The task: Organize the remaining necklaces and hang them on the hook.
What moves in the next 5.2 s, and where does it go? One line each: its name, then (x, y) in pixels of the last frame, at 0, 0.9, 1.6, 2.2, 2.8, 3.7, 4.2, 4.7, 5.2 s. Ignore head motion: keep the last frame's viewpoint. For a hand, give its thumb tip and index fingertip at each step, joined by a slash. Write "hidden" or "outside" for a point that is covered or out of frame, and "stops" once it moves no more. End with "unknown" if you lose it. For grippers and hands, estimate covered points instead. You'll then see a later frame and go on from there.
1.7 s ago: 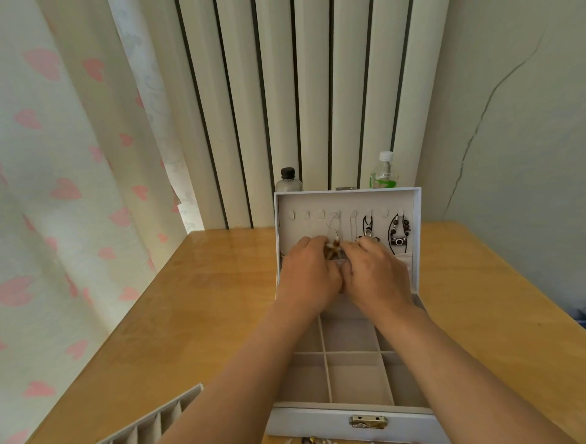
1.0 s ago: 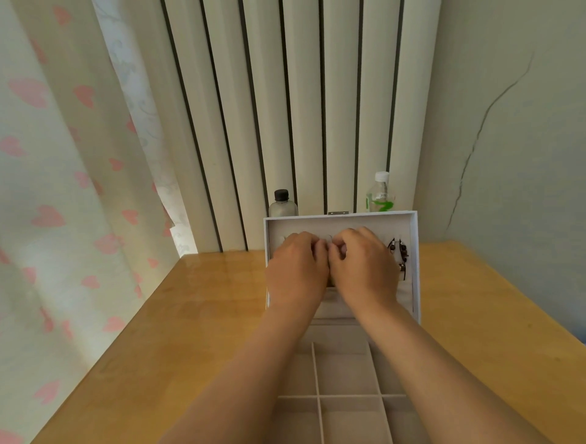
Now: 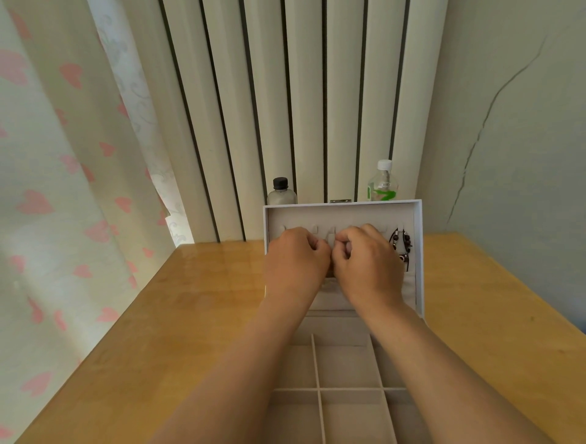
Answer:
left hand: (318, 241)/(320, 254) (323, 264)/(327, 260) (320, 265)/(317, 265) (319, 265)/(318, 267) (304, 265)/(310, 256) outside outside outside outside
right hand: (341, 241)/(339, 246) (346, 255)/(334, 249) (347, 263)/(336, 255) (348, 264)/(339, 261) (387, 237)/(368, 230) outside outside outside outside

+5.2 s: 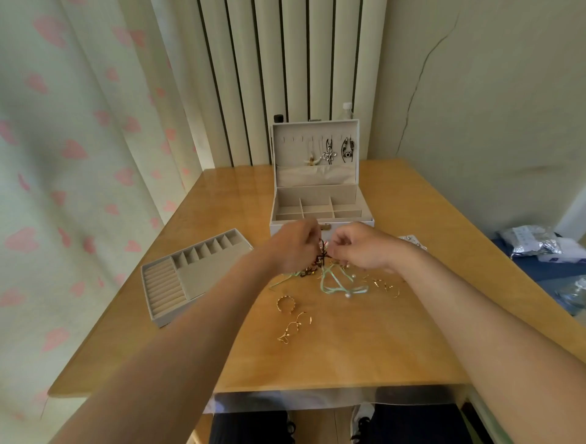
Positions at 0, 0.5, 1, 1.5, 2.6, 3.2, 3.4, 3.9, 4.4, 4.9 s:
black cord necklace with guitar pendant: (321, 256) (332, 226) (327, 195) (333, 182) (319, 191) (340, 174) (330, 176) (322, 178) (318, 180) (309, 194)
left hand: (310, 241)/(314, 244) (331, 157)/(333, 164) (295, 144)/(305, 140) (312, 95)/(294, 121) (259, 90)/(261, 116) outside/(337, 42) (405, 13)/(355, 34) (343, 36)/(326, 39) (312, 5)/(296, 8) (302, 2)/(286, 7)
right hand: (331, 251)/(335, 256) (325, 200)/(318, 215) (358, 162)/(348, 181) (386, 169)/(377, 193) (378, 257)/(360, 250) (339, 255)/(334, 246) (334, 172)/(326, 183) (306, 202)/(301, 200) (322, 272)/(308, 264) (325, 267)/(312, 261)

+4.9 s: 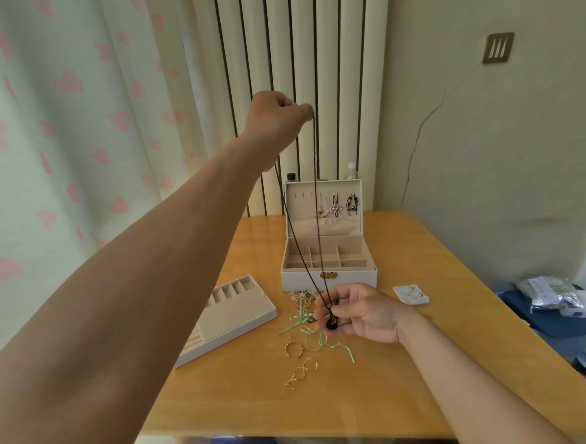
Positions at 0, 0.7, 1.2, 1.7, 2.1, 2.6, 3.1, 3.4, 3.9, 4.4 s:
black cord necklace with guitar pendant: (313, 247) (315, 251) (319, 249) (322, 252) (324, 249) (322, 248) (320, 245) (320, 247) (320, 249) (308, 259)
left hand: (307, 111)/(295, 115) (315, 121)/(308, 123) (316, 212)/(313, 214) (318, 237)/(323, 226) (319, 240)/(321, 234) (315, 235)/(314, 231) (314, 229)/(313, 226) (316, 233)/(319, 230) (316, 234)/(321, 227) (309, 230)/(313, 227)
right hand: (328, 314)/(316, 308) (322, 293)/(319, 298) (324, 244)/(322, 246) (323, 238)/(319, 240) (323, 236)/(319, 237) (322, 236)/(318, 239) (321, 236)/(319, 237) (323, 241)/(321, 244) (317, 237)/(316, 243) (313, 238)/(312, 237)

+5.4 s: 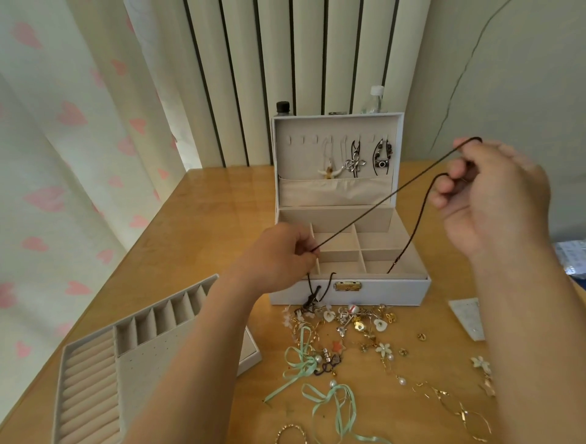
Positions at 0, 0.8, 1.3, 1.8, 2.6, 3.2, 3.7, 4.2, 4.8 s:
black cord necklace with guitar pendant: (357, 224) (322, 258) (325, 261) (325, 258) (348, 245) (344, 247) (338, 247) (340, 251) (329, 247)
left hand: (313, 253)/(316, 258) (298, 192)/(305, 187) (307, 200)/(314, 195) (312, 204)/(314, 196) (351, 238)/(349, 230) (345, 233)/(348, 242) (344, 232)/(348, 242) (343, 246)/(342, 246) (334, 223)/(332, 232)
right hand: (457, 153)/(455, 148) (327, 277)/(332, 277) (338, 231)/(331, 231) (324, 233)/(324, 225) (349, 196)/(353, 189) (364, 200)/(363, 200) (349, 242)/(341, 222) (351, 228)/(341, 214) (340, 231)/(329, 235)

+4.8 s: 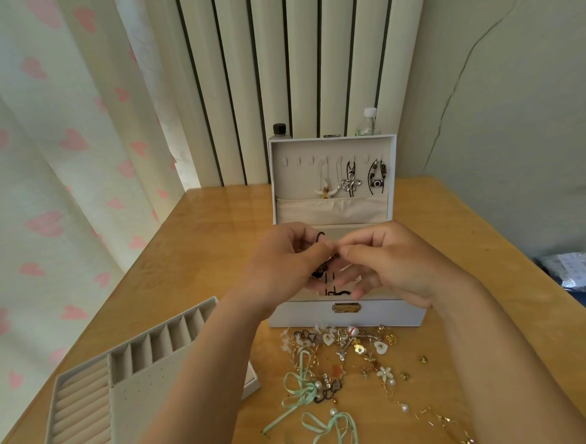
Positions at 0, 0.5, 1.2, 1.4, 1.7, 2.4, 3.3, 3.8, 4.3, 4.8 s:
black cord necklace with guitar pendant: (327, 269) (331, 275) (337, 274) (333, 268) (327, 255) (317, 226) (306, 220) stops
left hand: (331, 245)/(330, 254) (335, 259)/(334, 266) (337, 257)/(342, 259) (331, 247)/(334, 252) (318, 228)/(321, 232) (303, 172)/(305, 180) (287, 153)/(287, 169) (285, 166)/(279, 162) (287, 166)/(288, 172) (287, 156)/(290, 168)
right hand: (338, 253)/(326, 257) (324, 248)/(322, 241) (334, 245)/(335, 255) (335, 245)/(335, 258) (329, 221)/(325, 234) (316, 174)/(312, 181) (306, 149)/(305, 162) (310, 160)/(308, 167) (309, 165)/(308, 170) (308, 155)/(306, 168)

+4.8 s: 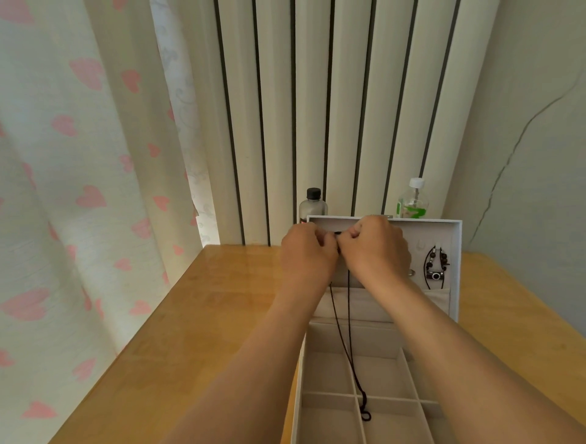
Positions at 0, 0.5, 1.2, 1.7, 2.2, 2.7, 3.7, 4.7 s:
black cord necklace with guitar pendant: (344, 316) (344, 316) (340, 302) (340, 306) (344, 304) (341, 271) (336, 269) (337, 267)
left hand: (325, 233)/(328, 247) (328, 245)/(330, 260) (317, 270)/(318, 269) (324, 310)/(331, 315) (322, 317)/(329, 319) (320, 295)/(322, 288) (313, 295)/(321, 286) (324, 272)/(291, 255)
right hand: (350, 234)/(348, 250) (344, 242)/(348, 248) (362, 298)/(374, 315) (344, 336)/(346, 342) (352, 336)/(360, 348) (355, 237)/(352, 235) (345, 243)/(341, 246) (348, 282)/(345, 292)

